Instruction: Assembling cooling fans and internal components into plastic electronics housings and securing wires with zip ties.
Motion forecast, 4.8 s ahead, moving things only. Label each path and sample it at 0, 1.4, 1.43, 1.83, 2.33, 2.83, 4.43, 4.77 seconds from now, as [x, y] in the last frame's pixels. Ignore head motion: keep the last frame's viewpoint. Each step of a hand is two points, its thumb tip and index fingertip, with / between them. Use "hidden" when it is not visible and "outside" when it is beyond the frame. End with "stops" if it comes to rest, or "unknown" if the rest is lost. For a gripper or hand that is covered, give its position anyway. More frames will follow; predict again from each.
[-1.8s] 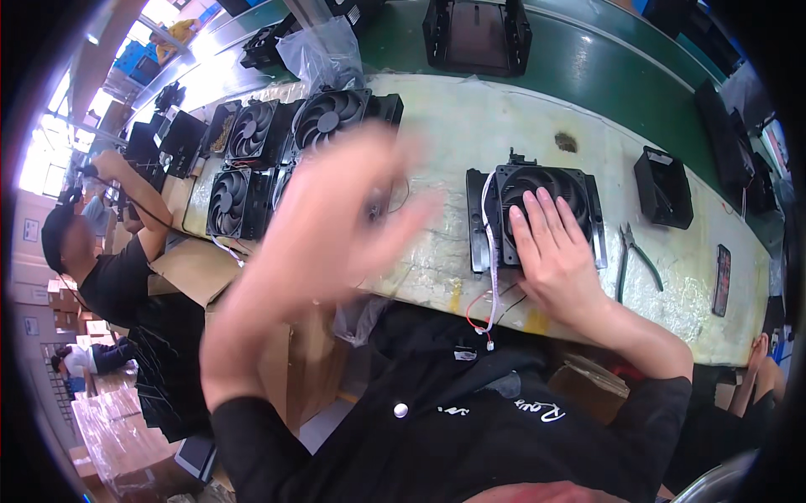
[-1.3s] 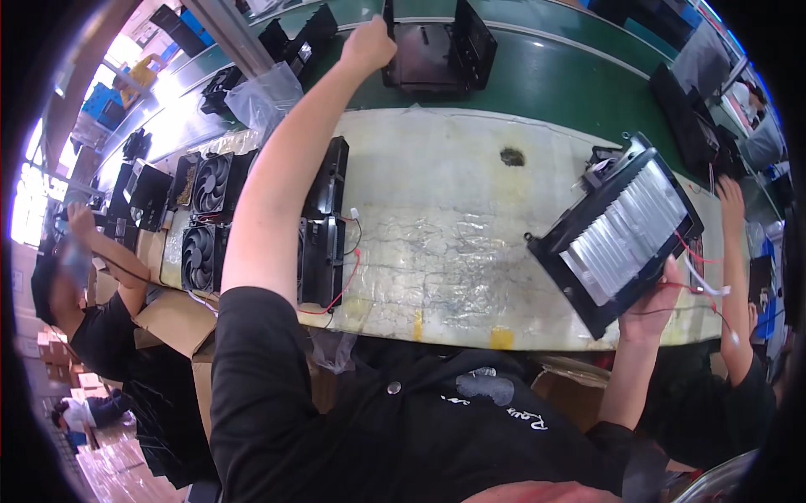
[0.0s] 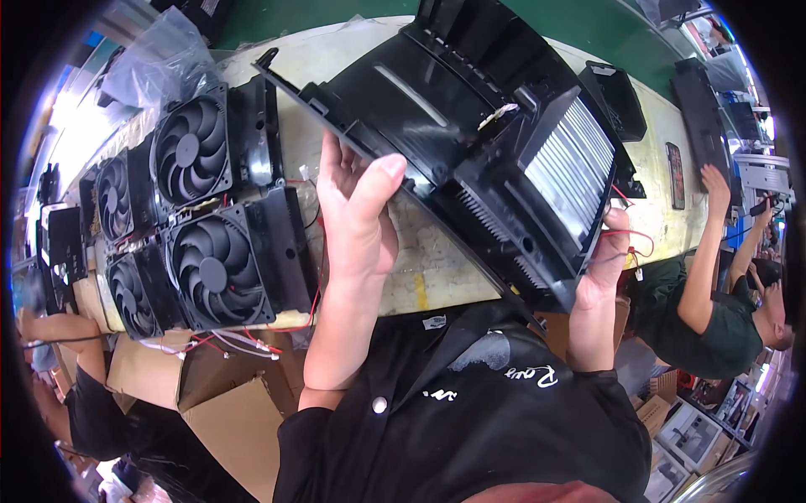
cooling fan and heatsink module: [548, 195] [543, 187] [545, 183] [535, 185] [501, 178] [512, 166] hidden hidden
black plastic housing: [435, 107] [428, 106] [431, 108] [446, 123] [467, 173] [484, 120] outside outside
cooling fan and heatsink module: [237, 262] [237, 262] [237, 262] [237, 262] [237, 262] [237, 262] [226, 250] [240, 243]
left hand: [398, 155]/[363, 108] [406, 163]/[374, 116] [406, 163]/[374, 116] [414, 144]/[381, 110] [377, 127]/[388, 112] [479, 214]/[404, 168] unknown
right hand: [608, 209]/[565, 175] [594, 203]/[562, 179] [594, 205]/[563, 178] [591, 216]/[567, 187] [587, 259]/[551, 232] [606, 113]/[566, 102] [251, 288]/[193, 282] [284, 257]/[217, 263]

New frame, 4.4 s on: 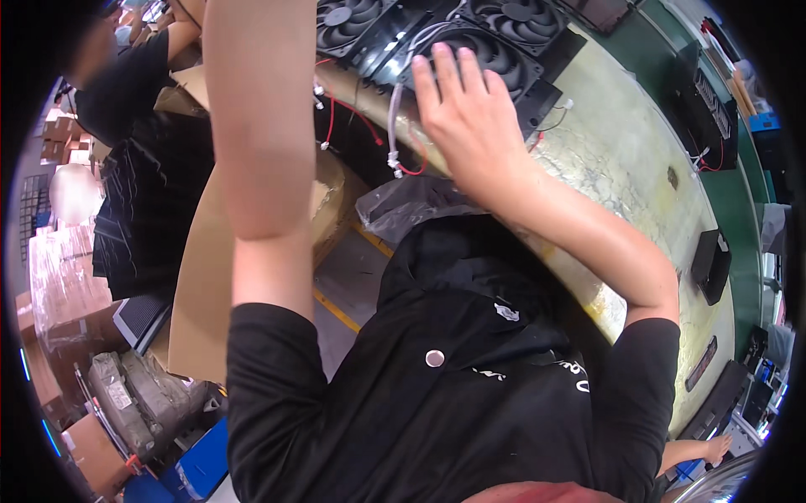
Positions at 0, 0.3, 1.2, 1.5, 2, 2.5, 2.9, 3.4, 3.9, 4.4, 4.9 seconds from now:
cooling fan and heatsink module: [472, 73] [474, 83] [696, 252] [687, 280] [666, 277] [668, 356] [638, 337] [650, 263] [645, 255] [634, 257] [631, 250]
black plastic housing: [602, 13] [602, 13] outside [618, 22] [631, 33] [682, 121] [646, 171] [639, 147] [643, 157] [640, 154] [642, 180]
right hand: [447, 112]/[431, 57] [491, 123]/[457, 71] [701, 309]/[703, 263] [691, 332]/[691, 274] [643, 397]/[663, 341] [646, 415]/[666, 355] [649, 421]/[661, 353] [687, 330]/[681, 280] [669, 299]/[655, 251] [645, 298]/[639, 257] [634, 289]/[623, 260]

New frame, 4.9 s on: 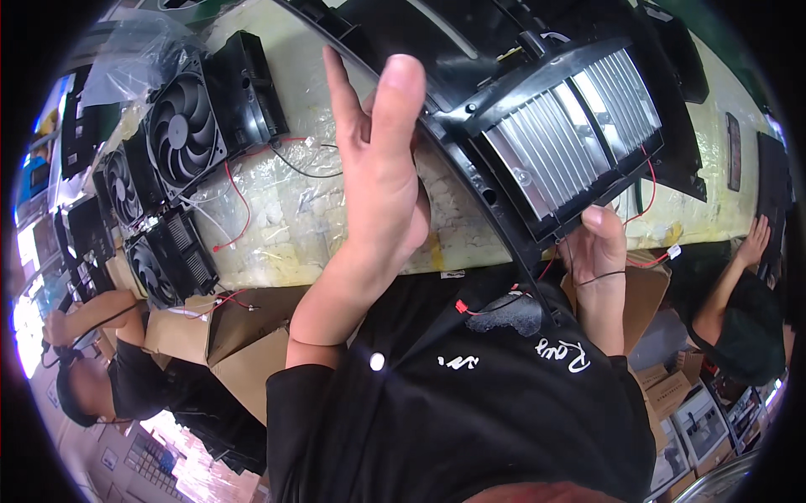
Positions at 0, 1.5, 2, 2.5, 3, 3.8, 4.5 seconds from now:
cooling fan and heatsink module: [560, 145] [543, 66] outside hidden hidden hidden outside
black plastic housing: [491, 69] [505, 31] outside hidden hidden outside outside
left hand: [400, 69]/[360, 54] [553, 223]/[381, 100] unknown
right hand: [587, 212]/[560, 158] [645, 19]/[564, 5] unknown

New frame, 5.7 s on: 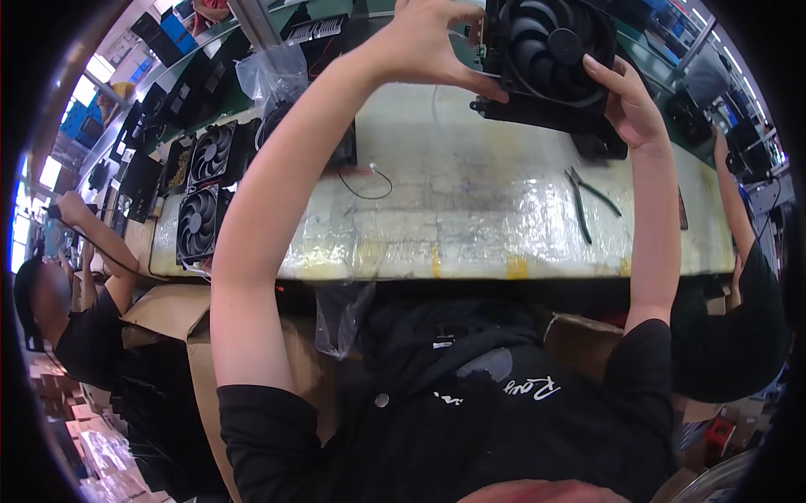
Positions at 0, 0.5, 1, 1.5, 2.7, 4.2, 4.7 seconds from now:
cooling fan and heatsink module: [549, 60] [573, 154] [472, 174] [467, 178] [462, 173] stops
black zip tie: hidden hidden hidden hidden [516, 95] hidden [413, 172]
left hand: [495, 98]/[484, 25] [494, 188]/[474, 156] [438, 177]/[410, 154] [416, 167]/[406, 148] [412, 190]/[412, 176] [418, 205]/[428, 201] [411, 194]/[409, 178]
right hand: [588, 63]/[573, 51] [598, 171]/[588, 155] [485, 208]/[473, 194] [602, 154]/[606, 148] [504, 111]/[487, 106] [424, 156]/[415, 153] [426, 157]/[428, 163]

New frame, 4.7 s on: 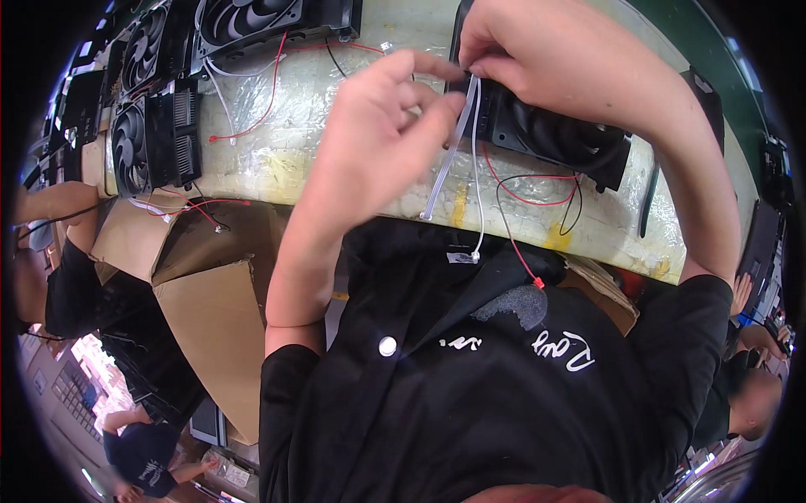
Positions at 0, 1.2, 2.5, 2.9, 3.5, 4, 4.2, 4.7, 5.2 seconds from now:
green-handled cutting pliers: [649, 199] [649, 199] [649, 199] [649, 199] [649, 199] [649, 199] [649, 199] [651, 169] [619, 173]
black zip tie: [466, 72] [477, 63] [506, 111] [492, 127] [490, 114] [464, 99] [491, 102] [477, 90] [461, 79]
left hand: [453, 106]/[455, 73] [482, 91]/[449, 45] [505, 133]/[513, 113] [475, 131]/[496, 116] [474, 124]/[494, 108] [455, 121]/[466, 100] [459, 107]/[476, 87] [473, 104]/[479, 88] [457, 84]/[454, 83]
right hand: [501, 60]/[499, 68] [501, 65]/[478, 42] [513, 117]/[520, 54] [519, 195]/[539, 168] [500, 247]/[511, 236] [491, 141]/[495, 126] [538, 142]/[547, 126] [647, 189]/[666, 172] [647, 196]/[646, 146]

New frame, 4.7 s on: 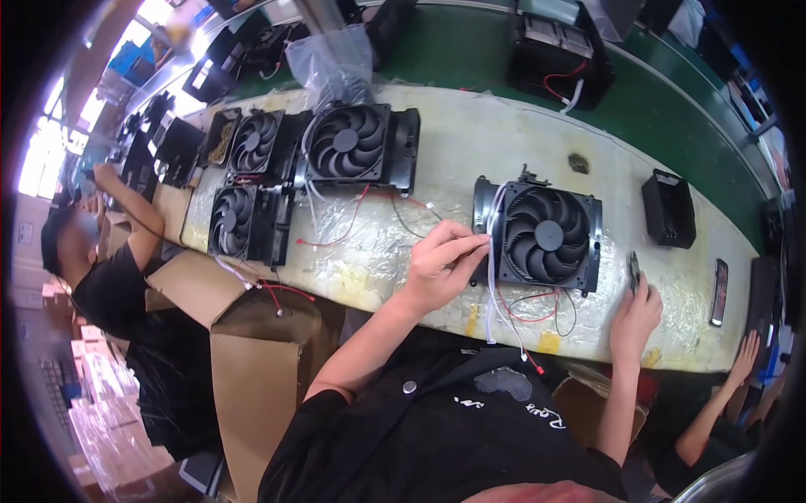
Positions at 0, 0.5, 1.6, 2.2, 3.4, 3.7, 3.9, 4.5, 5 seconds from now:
green-handled cutting pliers: [635, 277] [590, 284] [573, 267] [529, 265] [518, 266] [513, 266] [521, 263] [649, 286] [629, 310]
black zip tie: [489, 239] [477, 232] [479, 243] [475, 249] [489, 250] [481, 243] [459, 224] hidden hidden
left hand: [486, 249]/[489, 238] [475, 236]/[473, 235] [472, 249]/[469, 246] [458, 248]/[459, 242] [480, 239]/[481, 235] [475, 236]/[477, 231] [447, 224]/[445, 206] [380, 316]/[382, 315] [407, 297]/[403, 295]
right hand: [633, 295]/[649, 276] [614, 296]/[603, 259] [589, 280]/[583, 248] [567, 282]/[537, 241] [561, 282]/[533, 246] [555, 282]/[530, 247] [561, 285]/[542, 248] [639, 289]/[656, 272] [636, 272]/[648, 255]

